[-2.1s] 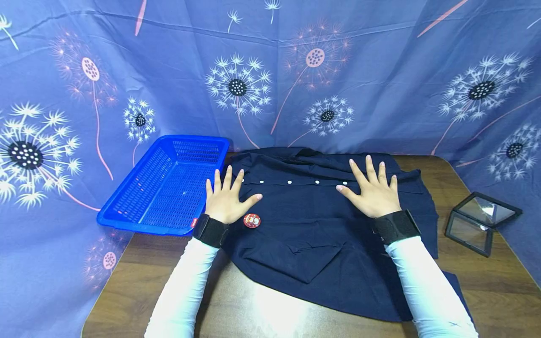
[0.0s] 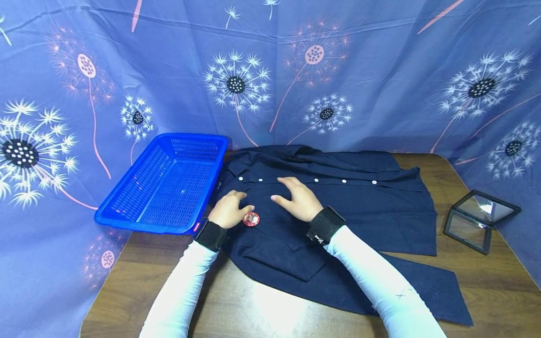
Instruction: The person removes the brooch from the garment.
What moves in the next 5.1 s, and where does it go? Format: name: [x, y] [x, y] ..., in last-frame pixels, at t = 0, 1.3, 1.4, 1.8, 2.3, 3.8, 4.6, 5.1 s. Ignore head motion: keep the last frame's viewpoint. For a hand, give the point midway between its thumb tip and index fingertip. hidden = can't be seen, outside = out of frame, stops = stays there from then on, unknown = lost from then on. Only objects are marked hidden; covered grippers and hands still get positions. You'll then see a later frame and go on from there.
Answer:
left hand: [254, 202] [254, 216] [254, 216] [253, 218] stops
right hand: [280, 188] [263, 211] [262, 213] [261, 218] [259, 218] stops

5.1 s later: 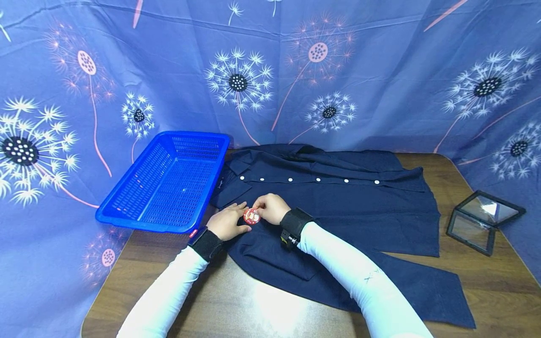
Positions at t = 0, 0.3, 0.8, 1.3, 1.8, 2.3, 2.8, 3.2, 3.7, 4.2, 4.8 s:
right hand: [260, 213] [259, 213] [258, 213] [258, 217] [259, 219] [259, 220] [260, 223] stops

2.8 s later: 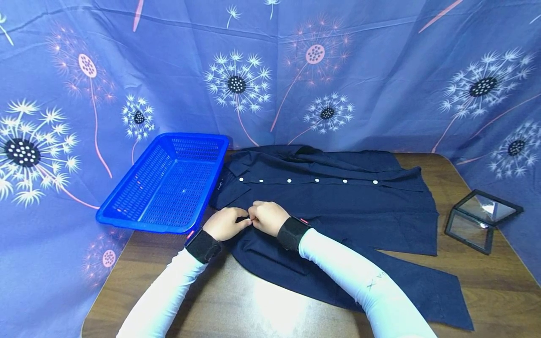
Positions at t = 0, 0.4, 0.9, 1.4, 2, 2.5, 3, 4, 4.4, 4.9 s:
right hand: [259, 223] [259, 224] [258, 225] [259, 224] [259, 225] [257, 227] [255, 232] stops

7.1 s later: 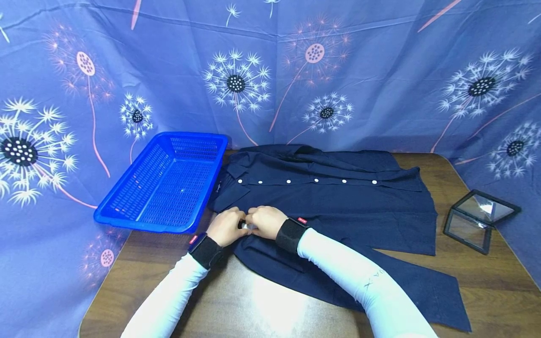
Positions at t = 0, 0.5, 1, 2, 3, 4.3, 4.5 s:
right hand: [254, 232] [254, 231] [255, 231] [257, 228] [257, 222] stops

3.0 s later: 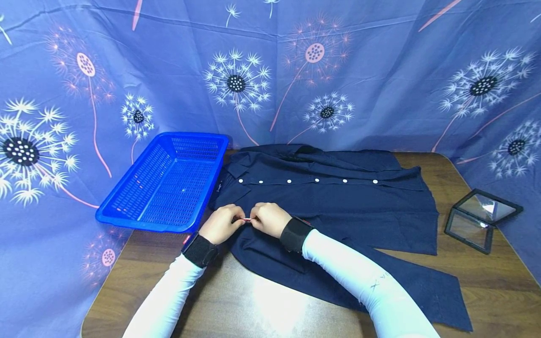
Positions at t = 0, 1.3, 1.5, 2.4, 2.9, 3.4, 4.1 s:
right hand: [257, 222] [259, 219] [259, 219] [260, 222] [260, 224] [261, 225] [267, 216]

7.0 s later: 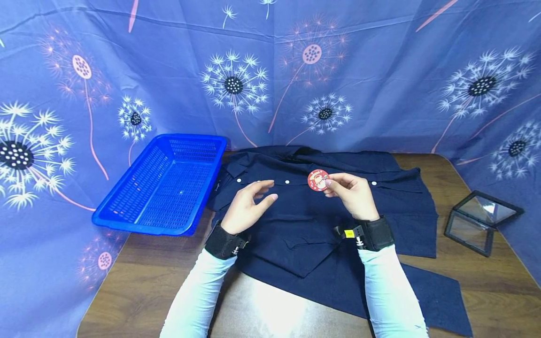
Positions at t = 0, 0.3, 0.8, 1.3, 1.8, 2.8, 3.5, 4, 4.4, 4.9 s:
round red brooch: [318, 180] [316, 180] [310, 182] [304, 186] [298, 190] [294, 193] stops
left hand: [280, 190] [290, 188] [293, 192] stops
right hand: [332, 180] [330, 182] [324, 184] [318, 186] [313, 191] [309, 194] [307, 196] [306, 196] [309, 194] [310, 189]

